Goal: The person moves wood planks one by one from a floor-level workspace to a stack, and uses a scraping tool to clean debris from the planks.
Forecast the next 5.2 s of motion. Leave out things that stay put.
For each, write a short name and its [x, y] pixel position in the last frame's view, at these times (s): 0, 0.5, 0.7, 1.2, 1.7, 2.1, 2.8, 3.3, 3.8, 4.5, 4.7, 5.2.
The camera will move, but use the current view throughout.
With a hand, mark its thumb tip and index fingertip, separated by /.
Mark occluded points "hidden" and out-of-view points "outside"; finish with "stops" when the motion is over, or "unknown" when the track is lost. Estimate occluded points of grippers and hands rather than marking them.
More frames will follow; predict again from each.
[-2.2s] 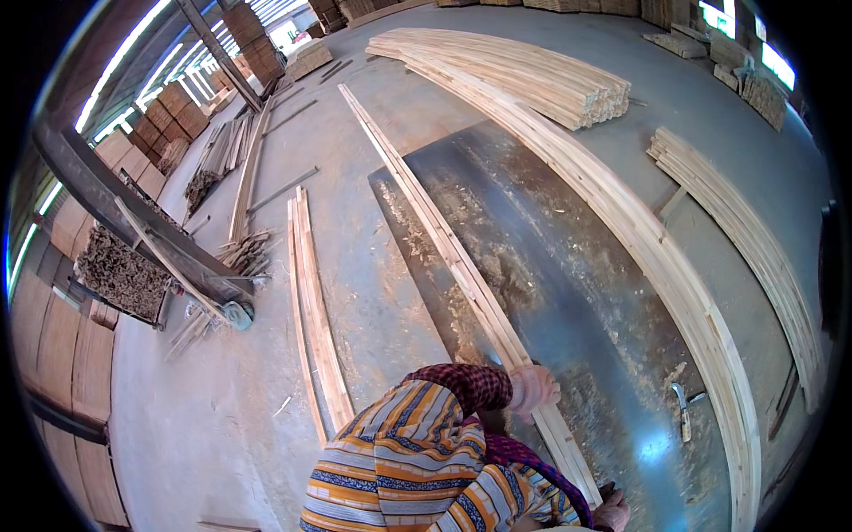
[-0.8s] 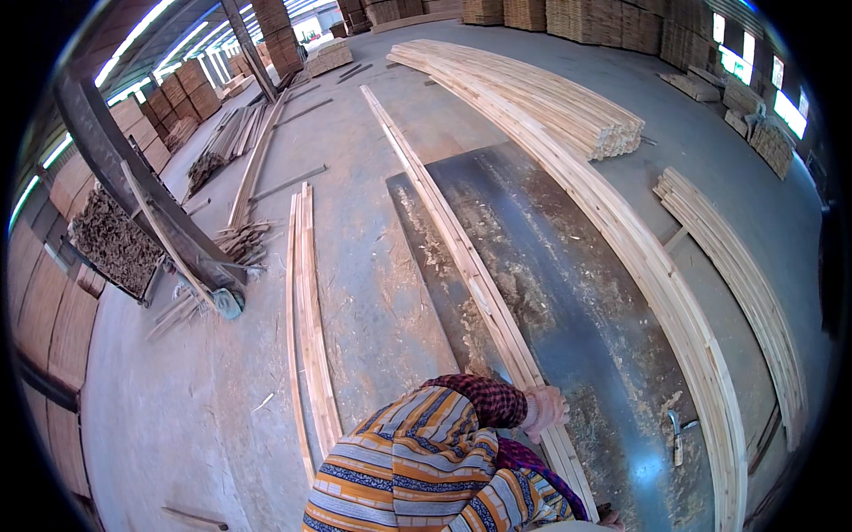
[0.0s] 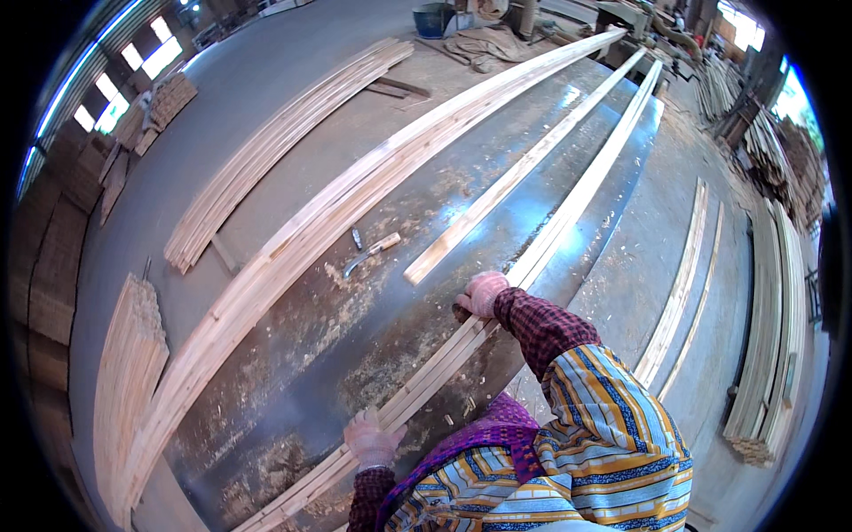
bundle of long wood planks: [433, 372] [428, 372] [427, 377] [426, 377] [426, 380] [427, 375] [432, 366] [430, 369] [449, 357] [428, 383] [421, 390] [431, 366]
long thin wood plank: [532, 162] [532, 162] [532, 162] [532, 162] [532, 162] [532, 162] [532, 162] [532, 162] [452, 247] [445, 286] [442, 304] hidden
left hand: [405, 430]/[371, 408] [403, 431]/[370, 413] [406, 424]/[375, 407] [405, 425]/[376, 411] [406, 425]/[375, 411] [405, 425]/[372, 414] [394, 430]/[363, 418] [395, 434]/[364, 414] [394, 423]/[363, 417] [393, 422]/[369, 412] [394, 441]/[362, 425] [401, 426]/[362, 401]
right hand: [459, 298]/[476, 298] [452, 297]/[469, 298] [457, 296]/[475, 296] [457, 295]/[474, 295] [458, 296]/[474, 295] [456, 297]/[471, 297] [451, 302]/[466, 302] [452, 303]/[463, 300] [493, 222]/[491, 211] [404, 360]/[401, 348] [400, 373]/[401, 359] [453, 321]/[460, 315]

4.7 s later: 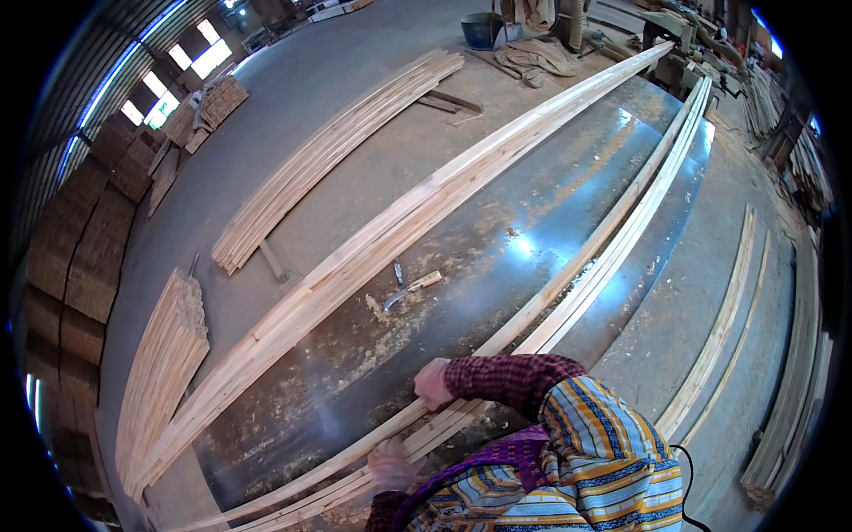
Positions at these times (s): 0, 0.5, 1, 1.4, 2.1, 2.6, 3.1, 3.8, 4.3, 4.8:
bundle of long wood planks: [453, 420] [464, 404] [453, 418] [433, 425] [441, 410] [461, 403] [467, 396] stops
left hand: [418, 464]/[391, 445] [426, 455]/[393, 428] [430, 460]/[402, 428] [433, 453]/[402, 425] [429, 448]/[402, 422] [429, 452]/[398, 424] [403, 436]/[397, 426] [405, 438]/[399, 426] [409, 443]/[392, 425] [398, 435]/[394, 423]
right hand: [433, 407]/[437, 393] [491, 364]/[499, 358] [486, 345]/[506, 345] [497, 331]/[510, 326] [496, 324]/[512, 321] [488, 338]/[504, 337] stops

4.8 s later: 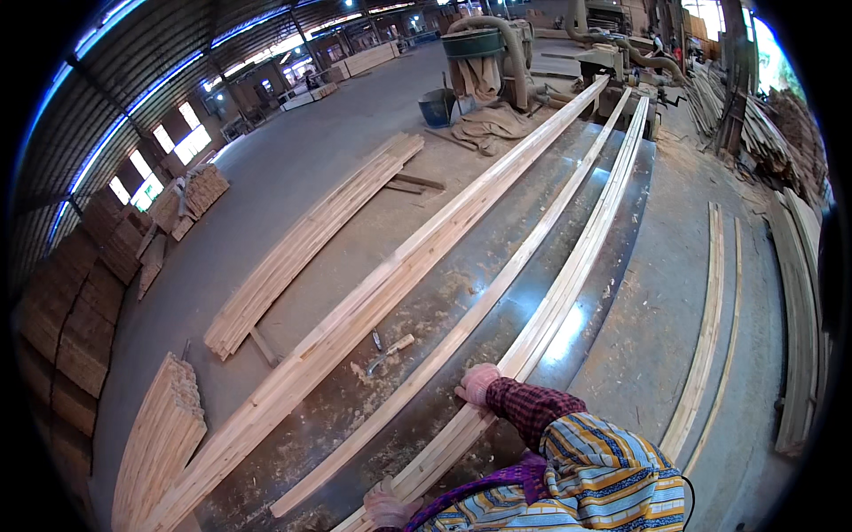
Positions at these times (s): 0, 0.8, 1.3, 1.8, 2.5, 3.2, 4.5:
bundle of long wood planks: [450, 442] [446, 450] [445, 451] [445, 450] [445, 450] [461, 446] [425, 464]
long thin wood plank: [477, 315] [477, 315] [477, 315] [477, 315] [477, 315] [418, 331] [330, 528]
left hand: [394, 489]/[389, 479] [422, 500]/[390, 480] [422, 501]/[390, 479] [421, 501]/[390, 482] [424, 501]/[389, 479] [418, 504]/[389, 487] [419, 494]/[378, 465]
right hand: [456, 389]/[472, 388] [460, 389]/[475, 389] [460, 389]/[475, 389] [458, 390]/[474, 390] [460, 391]/[474, 390] [462, 357]/[465, 350] [481, 377]/[481, 372]

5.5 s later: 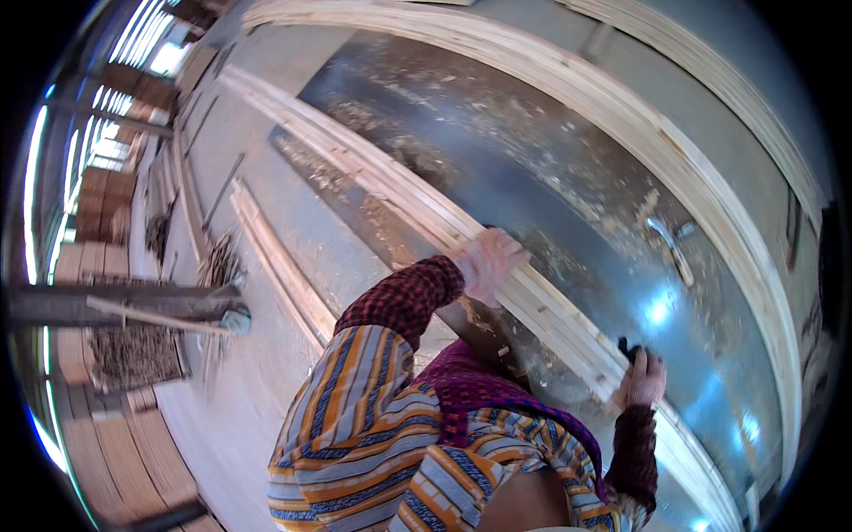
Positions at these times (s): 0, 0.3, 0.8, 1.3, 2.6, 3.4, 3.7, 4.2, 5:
bundle of long wood planks: [546, 313] [535, 301] [533, 312] [486, 296] [335, 220] [250, 139] [240, 121] [232, 87] [234, 46]
left hand: [500, 305]/[525, 249] [494, 301]/[523, 252] [490, 305]/[515, 256] [426, 224]/[434, 240] [287, 202]/[304, 197] [228, 124]/[240, 122] [221, 112]/[231, 110] [220, 81]/[227, 82] [225, 47]/[233, 47]
right hand: [636, 356]/[642, 352] [555, 352]/[590, 306] [543, 359]/[577, 320] [549, 363]/[557, 347] [469, 280]/[482, 284] [304, 173]/[313, 179] [280, 141]/[288, 144] [256, 91]/[263, 93] [241, 39]/[245, 42]

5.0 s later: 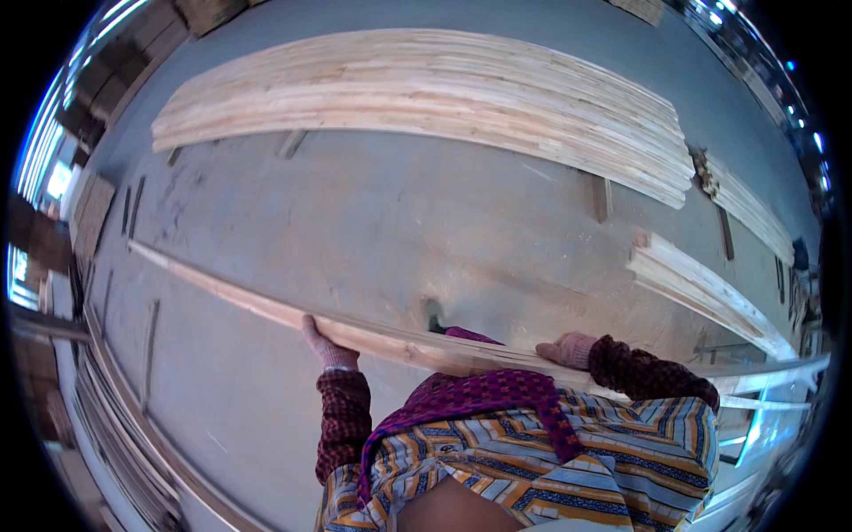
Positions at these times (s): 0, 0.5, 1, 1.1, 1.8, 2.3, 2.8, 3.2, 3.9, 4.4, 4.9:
bundle of long wood planks: [426, 348] [363, 281] [303, 241] [291, 207] [292, 149] [287, 165] [304, 177] [323, 182] [334, 191] [354, 177] [354, 177]
left hand: [302, 317]/[323, 303] [266, 261]/[288, 255] [241, 226]/[262, 227] [241, 200]/[259, 203] [260, 159]/[269, 165] [255, 173]/[264, 180] [294, 187]/[308, 197] [322, 191]/[334, 202] [312, 172]/[322, 184] [339, 183]/[347, 191] [294, 164]/[296, 170]
right hand: [539, 346]/[556, 360] [509, 281]/[531, 295] [481, 264]/[489, 271] [462, 241]/[467, 236] [368, 171]/[383, 171] [340, 184]/[352, 184] [345, 196]/[354, 198] [352, 213]/[355, 214] [409, 241]/[418, 245] [389, 221]/[396, 228] [372, 174]/[380, 185]

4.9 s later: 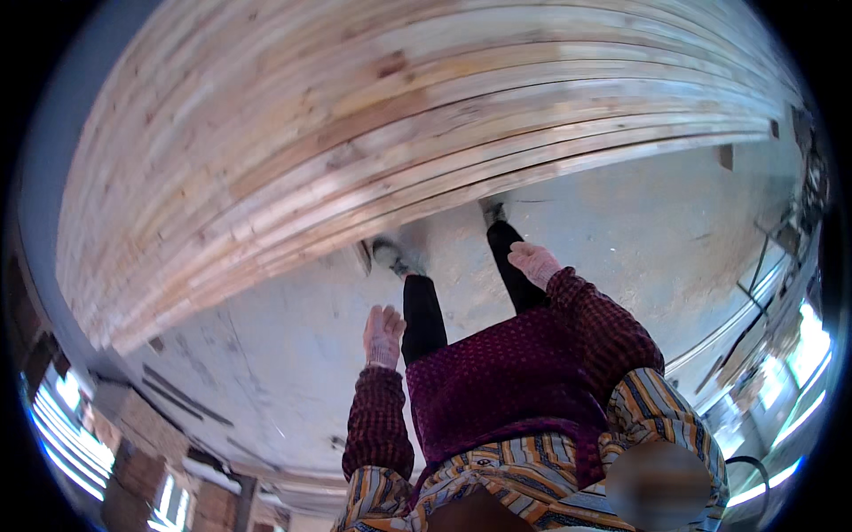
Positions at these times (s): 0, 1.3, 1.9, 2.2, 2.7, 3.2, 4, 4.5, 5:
left hand: [374, 308]/[380, 307] [542, 171]/[533, 168] [582, 32]/[566, 36] [600, 21]/[581, 23] [609, 66]/[591, 65] [689, 217]/[681, 210] [635, 385]/[634, 373] [673, 350]/[671, 340] [691, 334]/[685, 332]
right hand: [507, 256]/[510, 245] [531, 318]/[529, 315] [619, 264]/[611, 264] [639, 233]/[630, 234] [629, 259]/[619, 260] [537, 330]/[527, 336] [515, 389]/[506, 390] [588, 401]/[580, 402] [658, 384]/[652, 384]

